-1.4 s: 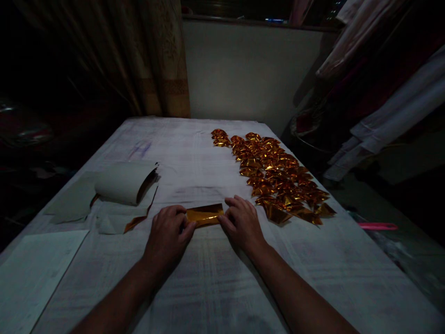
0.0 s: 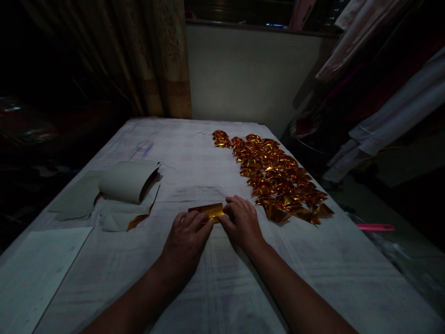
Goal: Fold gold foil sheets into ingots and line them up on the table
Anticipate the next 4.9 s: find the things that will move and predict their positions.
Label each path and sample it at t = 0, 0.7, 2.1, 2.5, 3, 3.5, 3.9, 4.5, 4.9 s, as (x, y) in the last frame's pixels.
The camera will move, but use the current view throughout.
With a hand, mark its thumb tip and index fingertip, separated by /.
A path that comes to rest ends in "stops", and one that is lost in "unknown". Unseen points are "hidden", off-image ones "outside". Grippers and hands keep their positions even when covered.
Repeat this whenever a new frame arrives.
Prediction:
left hand: (205, 232)/(215, 224) (188, 240)/(197, 227) (194, 223)/(190, 229) (196, 223)/(193, 227) (194, 220)/(192, 221) (196, 231)/(206, 224) (194, 236)/(206, 222) (181, 242)/(198, 231) (177, 230)/(184, 227)
right hand: (221, 215)/(222, 212) (222, 215)/(222, 211) (222, 229)/(214, 221) (220, 229)/(215, 220) (221, 229)/(215, 218) (220, 229)/(215, 219) (209, 238)/(206, 219) (220, 242)/(218, 220) (219, 241)/(218, 220)

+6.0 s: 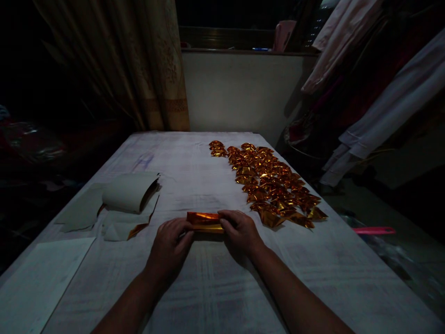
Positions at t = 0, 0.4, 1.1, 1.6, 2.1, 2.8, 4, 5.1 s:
gold foil sheet: (205, 223) (202, 227) (195, 244) (209, 222) (199, 232) (198, 231) (198, 231) (197, 226)
left hand: (191, 231)/(192, 231) (187, 228)/(179, 210) (194, 224)/(202, 201) (210, 221)/(215, 212) (199, 258)/(201, 252) (190, 243)/(185, 245) (181, 267)/(192, 256) (183, 235)/(181, 236)
right hand: (223, 219)/(216, 214) (219, 230)/(214, 228) (224, 224)/(215, 216) (217, 228)/(213, 227) (215, 241)/(213, 240) (217, 232)/(218, 233) (220, 229)/(217, 224) (219, 229)/(215, 229)

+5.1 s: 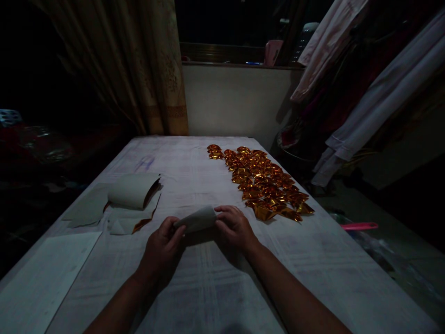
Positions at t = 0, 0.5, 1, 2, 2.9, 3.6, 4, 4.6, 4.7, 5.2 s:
gold foil sheet: (197, 220) (208, 225) (210, 224) (205, 221) (204, 222) (205, 221) (205, 220) (206, 220) (204, 220) (202, 223)
left hand: (185, 226)/(183, 228) (192, 235)/(197, 217) (204, 239)/(207, 223) (209, 247)/(217, 233) (212, 251)/(217, 232) (211, 249)/(215, 231) (210, 249)/(214, 229) (211, 248)/(214, 231) (212, 248)/(215, 230) (197, 254)/(202, 234)
right hand: (217, 222)/(214, 223) (224, 217)/(223, 221) (227, 234)/(217, 222) (221, 222)/(218, 223) (221, 219)/(220, 218) (222, 218)/(221, 216) (216, 221)/(219, 220) (222, 225)/(216, 215) (214, 235)/(210, 218) (208, 244)/(209, 220)

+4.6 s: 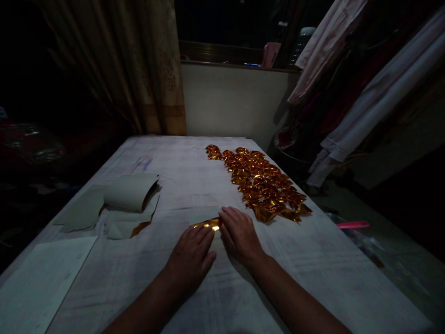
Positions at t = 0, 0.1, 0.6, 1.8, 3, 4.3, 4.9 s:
left hand: (212, 250)/(215, 233) (213, 250)/(216, 232) (198, 257)/(203, 237) (201, 238)/(203, 236) (193, 240)/(203, 231) (193, 240)/(200, 239) (198, 238)/(202, 235)
right hand: (223, 227)/(217, 217) (215, 237)/(210, 220) (209, 247)/(209, 222) (207, 235)/(203, 233) (208, 230)/(210, 233) (210, 232)/(209, 231) (230, 222)/(220, 217)

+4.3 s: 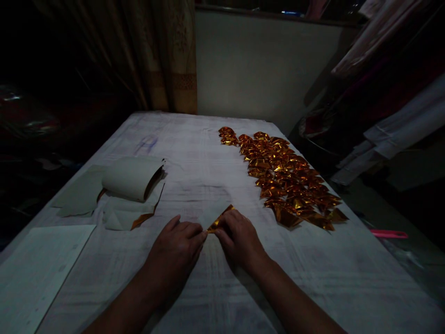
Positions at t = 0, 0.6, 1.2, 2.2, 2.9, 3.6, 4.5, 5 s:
left hand: (200, 240)/(208, 239) (206, 237)/(210, 234) (203, 233)/(202, 230) (208, 245)/(217, 228) (207, 245)/(221, 230) (204, 247)/(221, 232) (208, 247)/(221, 232) (199, 235)/(209, 227)
right hand: (219, 230)/(219, 229) (243, 220)/(232, 213) (227, 228)/(221, 224) (227, 231)/(224, 231) (224, 224)/(227, 228) (223, 223)/(228, 226) (225, 224)/(225, 225) (223, 230)/(220, 230)

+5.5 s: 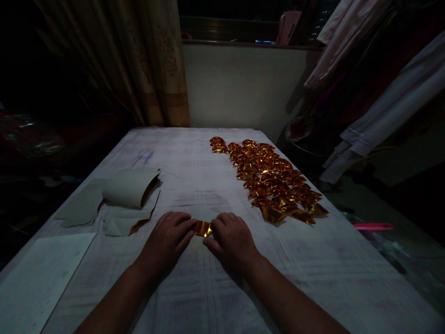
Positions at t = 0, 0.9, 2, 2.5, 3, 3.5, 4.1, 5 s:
gold foil sheet: (203, 227) (206, 229) (200, 226) (205, 223) (207, 223) (202, 224) (212, 221) (204, 237)
left hand: (193, 231)/(198, 223) (198, 232)/(197, 236) (195, 226)/(198, 225) (197, 228)/(202, 222) (198, 246)/(204, 224) (181, 245)/(187, 234) (204, 227)/(209, 218) (199, 241)/(202, 246)
right hand: (206, 238)/(213, 231) (216, 227)/(215, 230) (201, 239)/(199, 218) (212, 241)/(213, 217) (211, 241)/(212, 217) (212, 241)/(212, 217) (215, 243)/(213, 217) (214, 233)/(207, 230)

